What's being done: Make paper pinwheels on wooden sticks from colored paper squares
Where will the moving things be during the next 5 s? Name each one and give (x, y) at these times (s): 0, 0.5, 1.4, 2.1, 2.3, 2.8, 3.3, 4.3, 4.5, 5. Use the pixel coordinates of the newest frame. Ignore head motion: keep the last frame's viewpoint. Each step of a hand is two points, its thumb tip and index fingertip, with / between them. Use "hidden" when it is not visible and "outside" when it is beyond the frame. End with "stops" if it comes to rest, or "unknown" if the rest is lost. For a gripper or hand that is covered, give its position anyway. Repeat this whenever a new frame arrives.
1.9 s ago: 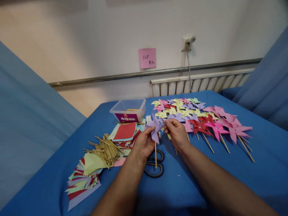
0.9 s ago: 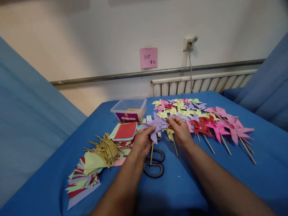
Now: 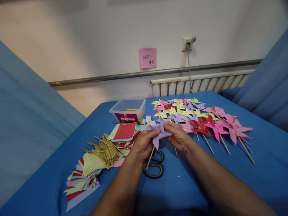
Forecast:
purple paper pinwheel on a wooden stick: (159, 132) (160, 133) (162, 136) (163, 137) (164, 137) (164, 137) stops
left hand: (162, 131)/(161, 126) (163, 133)/(163, 127) (165, 135)/(164, 129) (165, 136)/(165, 131) (165, 136)/(165, 131) (165, 138)/(165, 133) (166, 137)/(165, 134) (167, 137)/(166, 132) stops
right hand: (163, 125)/(164, 127) (164, 123)/(163, 127) (166, 122)/(164, 126) (164, 123)/(165, 127) (167, 119)/(165, 125) (167, 121)/(167, 126) (168, 122)/(170, 123) (166, 122)/(167, 125) (170, 116)/(166, 124) (169, 121)/(167, 124)

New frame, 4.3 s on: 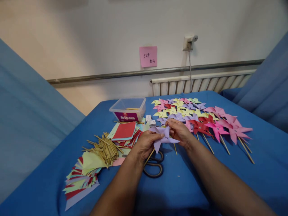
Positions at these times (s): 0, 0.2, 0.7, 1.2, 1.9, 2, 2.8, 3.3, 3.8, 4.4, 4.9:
purple paper pinwheel on a wooden stick: (165, 137) (165, 138) (166, 138) (166, 138) (167, 140) (167, 140) (154, 127) (159, 126) (160, 126) (160, 127) (163, 124)
left hand: (167, 137)/(166, 131) (166, 137)/(166, 131) (167, 138)/(167, 133) (167, 137)/(166, 132) (166, 139)/(166, 135) (166, 139)/(167, 135) (157, 126)/(155, 124) (160, 129)/(158, 125) (160, 128)/(158, 126) (155, 126)/(155, 125) (158, 126)/(154, 123)
right hand: (166, 121)/(167, 125) (170, 116)/(166, 124) (169, 120)/(168, 124) (171, 117)/(168, 122) (170, 118)/(171, 124) (171, 116)/(171, 124) (165, 120)/(160, 126) (159, 127)/(159, 123) (160, 125)/(160, 122) (160, 127)/(159, 123) (163, 123)/(164, 122)

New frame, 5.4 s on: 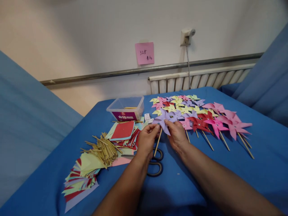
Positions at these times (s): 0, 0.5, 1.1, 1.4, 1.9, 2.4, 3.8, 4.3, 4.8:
purple paper pinwheel on a wooden stick: (163, 121) (161, 123) (160, 123) (160, 123) (159, 125) (158, 126) (150, 124) stops
left hand: (162, 126)/(160, 126) (164, 127)/(159, 129) (161, 126)/(158, 129) (160, 125)/(158, 130) (156, 122)/(156, 126) (161, 127)/(158, 128) (151, 125)/(148, 122) (148, 123)/(145, 121) (149, 124)/(146, 121)
right hand: (164, 120)/(165, 120) (161, 122)/(162, 121) (160, 123)/(161, 119) (161, 123)/(160, 120) (159, 126)/(157, 122) (159, 127)/(157, 125) (157, 128)/(157, 126) (152, 130)/(155, 131) (154, 130)/(155, 132)

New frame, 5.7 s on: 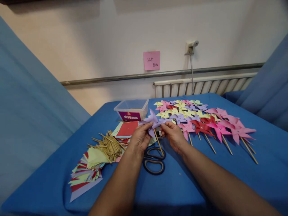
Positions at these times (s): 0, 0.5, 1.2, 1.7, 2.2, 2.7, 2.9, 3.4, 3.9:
purple paper pinwheel on a wooden stick: (153, 122) (151, 120) (157, 124) (181, 129) (180, 131) (179, 130) (180, 130) stops
left hand: (155, 123)/(154, 120) (153, 121)/(151, 117) (160, 123)/(157, 119) (164, 125)/(162, 123) (162, 125)/(160, 123) (161, 125)/(160, 122) (161, 125)/(160, 122) (154, 121)/(151, 119) (155, 121)/(151, 120)
right hand: (161, 124)/(163, 127) (150, 137)/(155, 137) (155, 138)/(158, 140) (182, 140)/(184, 147) (184, 143)/(186, 148) (184, 140)/(186, 146) (186, 137)/(186, 144) (142, 137)/(144, 142) (148, 133)/(149, 139)

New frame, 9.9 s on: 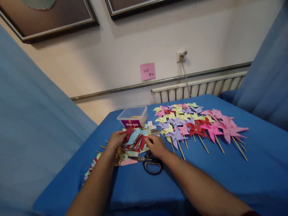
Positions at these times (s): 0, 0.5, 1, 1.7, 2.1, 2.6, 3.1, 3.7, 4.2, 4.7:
red paper square: (127, 129) (120, 124) (152, 127) (150, 129) (150, 128) (151, 131) (154, 125) (147, 128) (151, 129) (152, 130)
right hand: (145, 139)/(145, 145) (146, 137)/(147, 142) (158, 124)/(158, 126) (158, 126)/(160, 130) (158, 126)/(160, 133) (158, 128)/(161, 134) (160, 129)/(161, 130) (159, 135)/(158, 126) (156, 135)/(156, 136) (159, 132)/(160, 135)

